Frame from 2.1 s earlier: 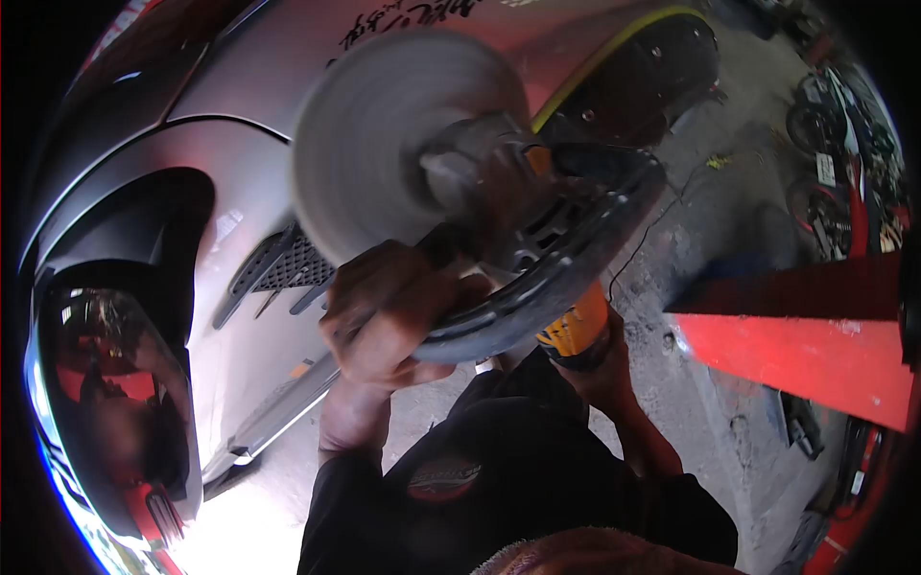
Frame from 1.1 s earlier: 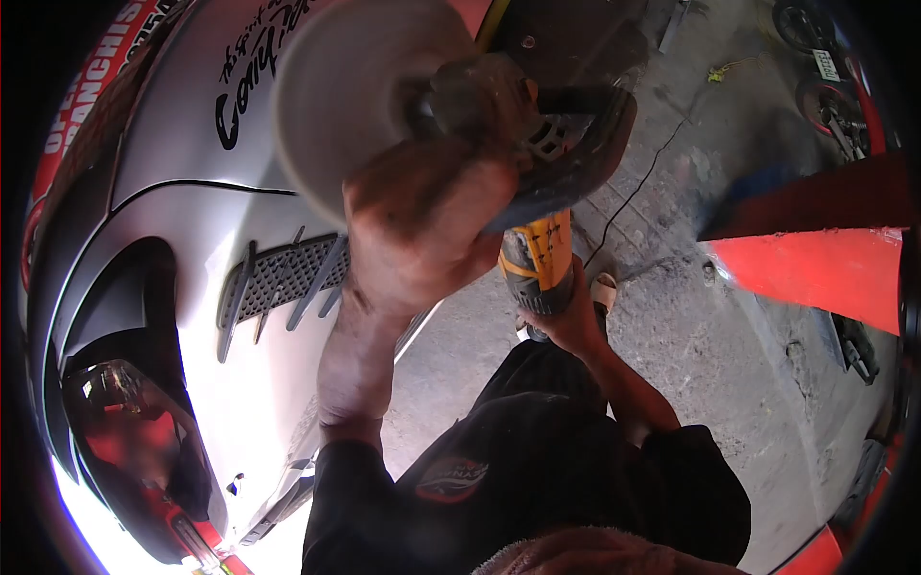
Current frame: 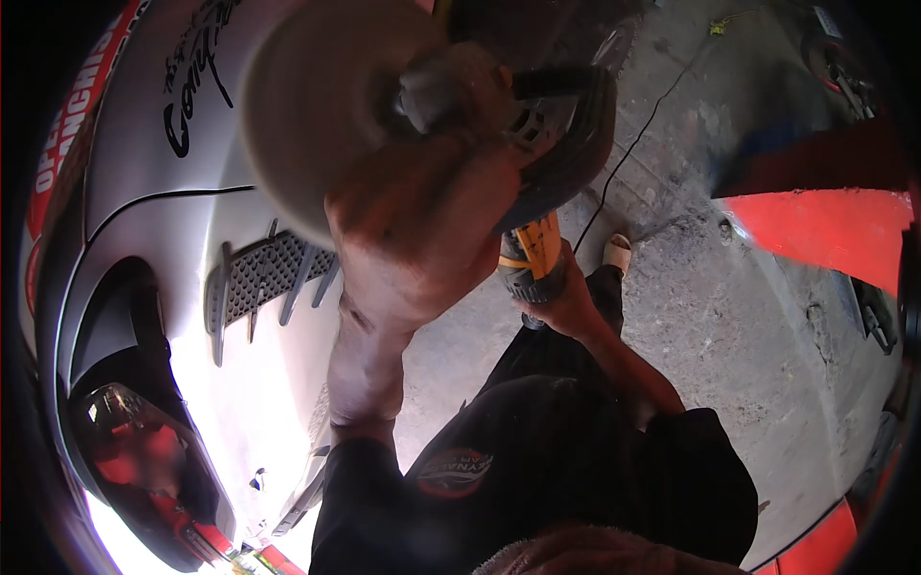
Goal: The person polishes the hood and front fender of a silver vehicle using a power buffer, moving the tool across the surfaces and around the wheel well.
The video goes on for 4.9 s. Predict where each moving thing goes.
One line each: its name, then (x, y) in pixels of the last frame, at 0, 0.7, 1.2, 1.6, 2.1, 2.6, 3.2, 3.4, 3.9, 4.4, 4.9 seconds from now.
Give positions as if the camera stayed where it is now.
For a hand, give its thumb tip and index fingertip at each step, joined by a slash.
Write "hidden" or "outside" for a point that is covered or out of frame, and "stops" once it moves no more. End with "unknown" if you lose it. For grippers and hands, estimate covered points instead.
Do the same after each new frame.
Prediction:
yellow and black power buffer with round pad: (463, 108) (472, 70) (448, 221) (465, 239) (474, 118) (469, 239) (393, 263) (391, 266) (473, 253) (481, 261) (455, 260)
left hand: (478, 194)/(499, 170) (527, 147)/(562, 126) (485, 277)/(495, 274) (507, 291)/(515, 283) (560, 190)/(574, 184) (510, 285)/(523, 277) (458, 326)/(454, 308) (442, 337)/(435, 314) (509, 289)/(523, 273) (525, 276)/(530, 270) (504, 314)/(509, 300)
right hand: (514, 305)/(537, 238) (505, 285)/(526, 220) (497, 350)/(507, 296) (503, 356)/(513, 311) (491, 317)/(510, 247) (499, 363)/(507, 314) (484, 368)/(481, 305) (480, 367)/(479, 305) (504, 363)/(509, 321) (511, 367)/(512, 329) (513, 367)/(514, 318)

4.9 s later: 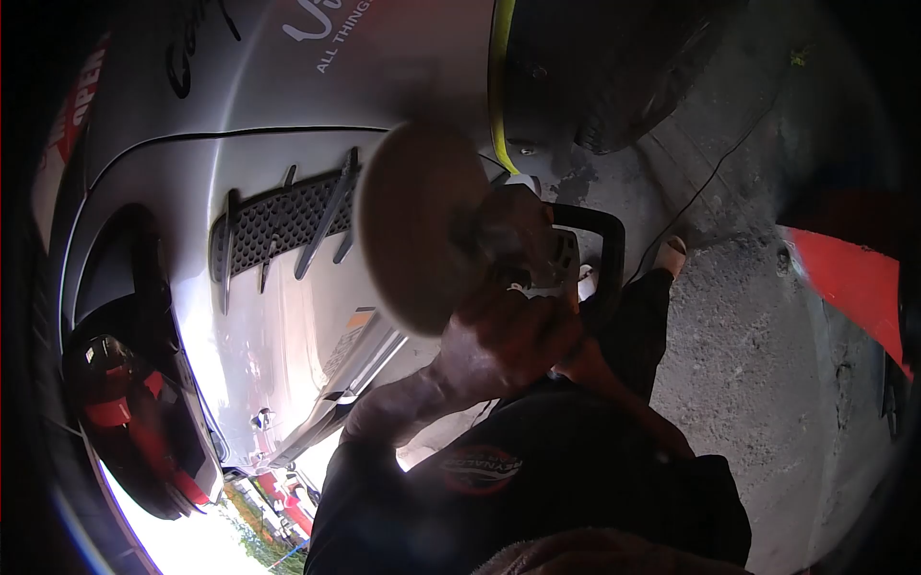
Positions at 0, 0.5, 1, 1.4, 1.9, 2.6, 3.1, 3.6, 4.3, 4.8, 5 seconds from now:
yellow and black power buffer with round pad: (504, 237) (374, 247) (477, 94) (450, 121) outside outside hidden hidden hidden outside hidden
left hand: (548, 321)/(558, 307) (377, 387)/(367, 399) (489, 210)/(520, 198) (428, 309)/(453, 234) (563, 109)/outside unknown
right hand: (543, 362)/(556, 310) (516, 367)/(531, 287) (566, 319)/(600, 239) (568, 328)/(600, 237) (628, 274)/(660, 178) (541, 280)/(583, 194) (638, 77)/(661, 22) (627, 141)/(646, 63) (574, 157)/(620, 75) (527, 278)/(567, 187) (570, 197)/(621, 112)

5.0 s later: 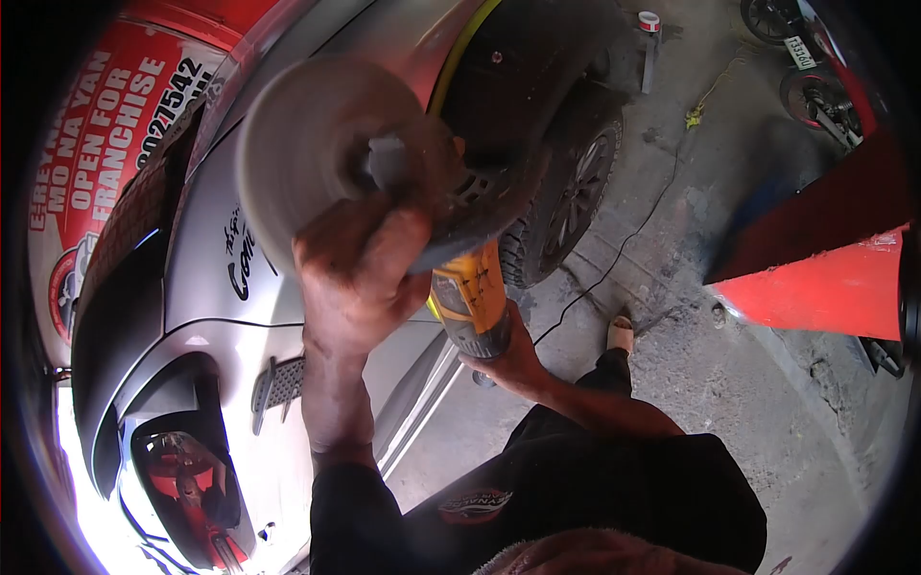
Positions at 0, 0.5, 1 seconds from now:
yellow and black power buffer with round pad: (417, 172) (361, 229) (447, 93)
left hand: (415, 247)/(420, 212) (321, 303)/(303, 285) (395, 88)/(387, 68)
right hand: (460, 356)/(486, 296) (497, 360)/(516, 284) (566, 279)/(580, 199)

